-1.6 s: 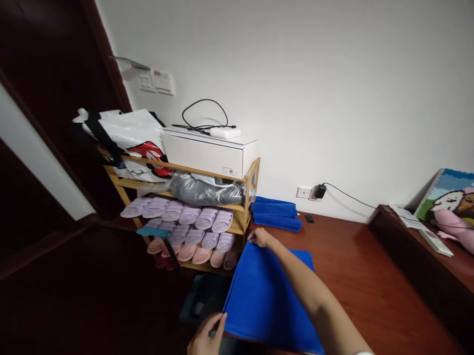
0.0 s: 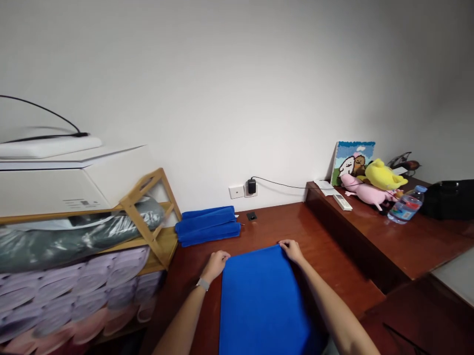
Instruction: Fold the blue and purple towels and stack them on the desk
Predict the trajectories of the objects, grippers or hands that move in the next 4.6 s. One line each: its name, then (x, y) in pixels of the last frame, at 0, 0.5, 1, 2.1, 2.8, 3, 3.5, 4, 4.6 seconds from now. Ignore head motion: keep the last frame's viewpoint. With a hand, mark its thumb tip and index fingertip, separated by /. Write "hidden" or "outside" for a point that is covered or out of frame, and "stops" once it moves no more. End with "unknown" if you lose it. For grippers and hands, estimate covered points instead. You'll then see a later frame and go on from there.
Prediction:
blue towel: (263, 301) (266, 288) (262, 290) (267, 287) (266, 287) (268, 284) stops
left hand: (228, 255)/(232, 258) (230, 245)/(236, 241) (245, 254)/(243, 243) (241, 252)/(239, 241) (240, 278)/(236, 262) (250, 286)/(248, 268) (243, 311)/(239, 289) (261, 323)/(258, 298) (268, 319)/(267, 295)
right hand: (278, 242)/(277, 244) (282, 234)/(278, 232) (264, 245)/(265, 236) (278, 240)/(279, 231) (290, 264)/(292, 252) (282, 274)/(283, 259) (298, 288)/(300, 272) (274, 310)/(274, 287) (271, 305)/(270, 284)

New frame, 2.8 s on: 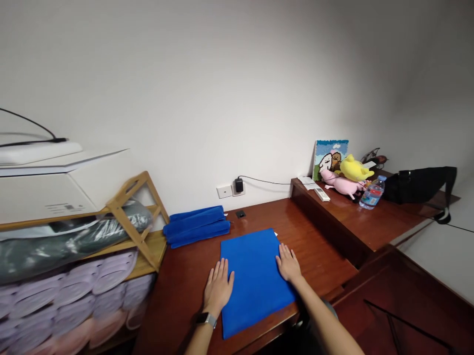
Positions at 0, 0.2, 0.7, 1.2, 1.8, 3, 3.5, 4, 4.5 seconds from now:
left hand: (231, 272)/(227, 258) (241, 278)/(238, 262) (234, 301)/(230, 281) (252, 309)/(249, 288) (258, 304)/(256, 284) (219, 284)/(213, 268) (238, 252)/(236, 242) (231, 255)/(229, 243) (232, 252)/(229, 242)
right hand: (277, 255)/(279, 244) (270, 263)/(271, 250) (285, 275)/(286, 260) (263, 295)/(263, 275) (260, 291)/(259, 274) (282, 260)/(284, 249) (253, 245)/(254, 235) (236, 252)/(236, 241) (272, 237)/(274, 229)

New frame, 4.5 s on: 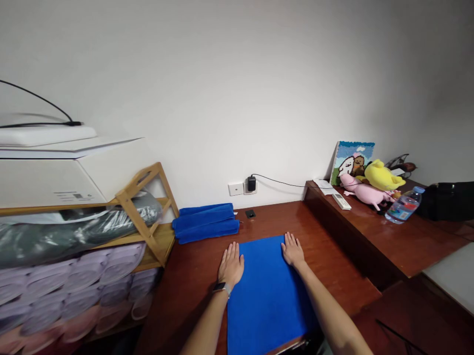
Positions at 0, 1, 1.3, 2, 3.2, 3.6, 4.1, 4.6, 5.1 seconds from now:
left hand: (240, 255)/(237, 243) (259, 291)/(256, 273) (245, 293)/(241, 275) (254, 295)/(252, 276) (247, 320)/(246, 295) (246, 327)/(242, 301) (259, 298)/(257, 279) (251, 272)/(250, 258) (247, 262)/(245, 249)
right hand: (283, 242)/(285, 233) (269, 283)/(267, 267) (285, 275)/(286, 260) (277, 285)/(275, 267) (287, 287)/(287, 269) (289, 300)/(287, 280) (266, 289)/(265, 272) (264, 265)/(263, 251) (275, 252)/(276, 241)

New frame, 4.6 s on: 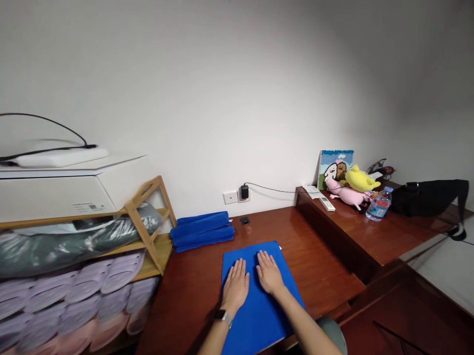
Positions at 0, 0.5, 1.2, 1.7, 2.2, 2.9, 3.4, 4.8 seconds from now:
blue towel: (258, 294) (259, 293) (258, 293) (259, 292) (258, 289) (256, 291) (257, 291) (268, 292)
left hand: (246, 274)/(245, 262) (242, 265)/(240, 254) (240, 264)/(240, 252) (229, 271)/(226, 260) (243, 262)/(241, 251) (246, 272)/(245, 259) (246, 280)/(245, 266) (215, 293)/(218, 282)
right hand: (258, 267)/(257, 254) (268, 255)/(269, 245) (259, 250)/(259, 240) (271, 250)/(273, 241) (253, 258)/(252, 248) (254, 268)/(253, 256) (256, 274)/(255, 261) (266, 263)/(270, 255)

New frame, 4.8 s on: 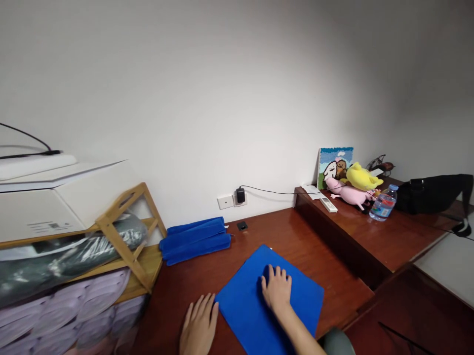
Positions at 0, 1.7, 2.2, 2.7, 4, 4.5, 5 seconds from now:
blue towel: (270, 304) (285, 227) (285, 226) (284, 225) (289, 228) stops
blue towel: (196, 247) (196, 247) (196, 247) (196, 247) (154, 247) (184, 332) (240, 343)
right hand: (267, 271)/(271, 261) (279, 230)/(282, 223) (268, 233)/(272, 225) (262, 233)/(261, 228) (154, 158)/(157, 160) (219, 46)/(236, 79) (330, 272)/(330, 278)

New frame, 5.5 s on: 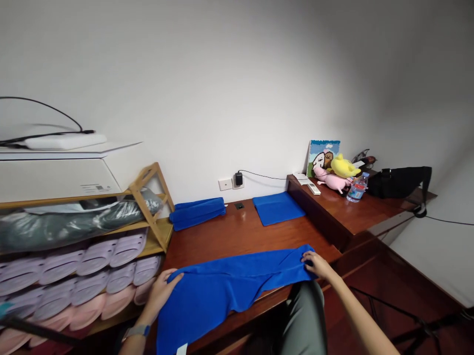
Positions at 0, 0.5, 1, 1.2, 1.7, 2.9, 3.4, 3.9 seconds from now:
blue towel: (237, 284) (241, 284) (243, 272) stops
left hand: (183, 271)/(176, 271) (158, 275)/(158, 265) (182, 250)/(185, 249) (183, 251)/(184, 246) unknown
right hand: (307, 268)/(300, 263) (318, 227)/(313, 225) (291, 226)/(290, 227) (294, 224)/(292, 222) (283, 234)/(282, 227) (262, 238)/(264, 229) (289, 230)/(293, 223) (213, 253)/(215, 242)

